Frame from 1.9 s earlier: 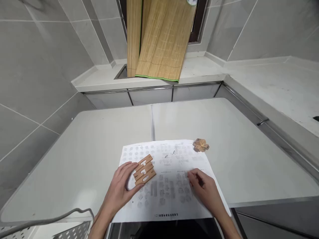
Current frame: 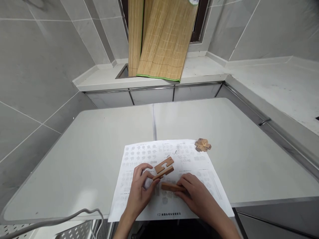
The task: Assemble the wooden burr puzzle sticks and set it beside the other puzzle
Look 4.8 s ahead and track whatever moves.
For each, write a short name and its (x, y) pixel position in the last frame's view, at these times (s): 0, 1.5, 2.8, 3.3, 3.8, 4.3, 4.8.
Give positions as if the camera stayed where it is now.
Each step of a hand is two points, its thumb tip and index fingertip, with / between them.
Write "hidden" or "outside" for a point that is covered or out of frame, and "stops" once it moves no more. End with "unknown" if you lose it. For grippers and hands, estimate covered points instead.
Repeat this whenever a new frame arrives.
slotted wooden puzzle stick: (173, 188) (174, 171) (172, 171) (171, 171) stops
left hand: (156, 178)/(153, 182) (158, 180)/(157, 187) (157, 180)/(157, 186) (157, 180)/(158, 184) (157, 181)/(157, 187) stops
right hand: (178, 191)/(180, 193) (176, 179)/(171, 170) (175, 182)/(171, 162) (175, 182)/(171, 163) (176, 183)/(170, 165) stops

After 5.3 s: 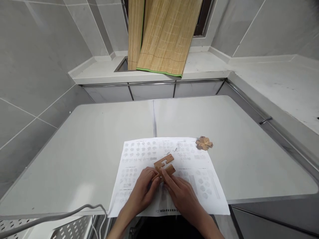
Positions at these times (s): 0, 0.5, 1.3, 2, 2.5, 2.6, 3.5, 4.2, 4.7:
cross-notched wooden puzzle stick: (166, 173) (163, 175) (161, 181) (161, 185) (160, 188) (160, 188) (160, 189) (150, 186) (141, 184)
slotted wooden puzzle stick: (162, 175) (161, 177) (160, 179) (166, 177) (159, 185) (159, 184) (159, 187) (152, 185) (141, 181)
left hand: (158, 179)/(158, 184) (163, 183)/(162, 190) (161, 188)/(161, 201) (160, 193)/(163, 207) (162, 191)/(167, 201) (163, 192)/(167, 203) (162, 189)/(165, 207) (150, 187)/(155, 199) (138, 187)/(149, 192)
right hand: (169, 184)/(162, 168) (172, 183)/(164, 167) (172, 187)/(162, 170) (175, 186)/(166, 170) (171, 193)/(158, 179) (172, 193)/(158, 181) (171, 196)/(159, 184) (169, 191)/(163, 174) (166, 171)/(161, 161)

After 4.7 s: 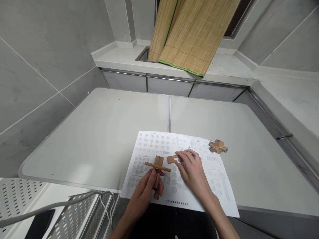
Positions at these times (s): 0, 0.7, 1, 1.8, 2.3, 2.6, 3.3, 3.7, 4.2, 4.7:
notched wooden puzzle stick: (176, 159) (195, 165) (204, 170) (198, 169) (191, 170) (187, 175) (190, 178) (221, 164) (230, 160) (230, 160)
cross-notched wooden puzzle stick: (158, 169) (162, 169) (173, 168) (188, 168) (188, 176) (190, 181) (190, 180) (221, 164) (230, 160) (230, 160)
slotted wooden puzzle stick: (158, 167) (162, 166) (173, 165) (183, 163) (190, 170) (192, 176) (190, 177) (221, 163) (229, 158) (229, 158)
left hand: (156, 171)/(163, 178) (161, 169)/(167, 177) (170, 168)/(176, 176) (187, 169)/(188, 180) (187, 174)/(187, 190) (189, 186)/(185, 197) (182, 182)/(182, 197) (162, 164)/(158, 173) (144, 156)/(139, 164) (142, 156)/(138, 164)
right hand: (179, 162)/(175, 153) (195, 163)/(195, 150) (212, 165)/(205, 163) (207, 171)/(200, 177) (199, 174)/(194, 182) (195, 179)/(189, 186) (197, 186)/(195, 195) (228, 172)/(225, 185) (231, 166)/(235, 180) (221, 172)/(223, 183)

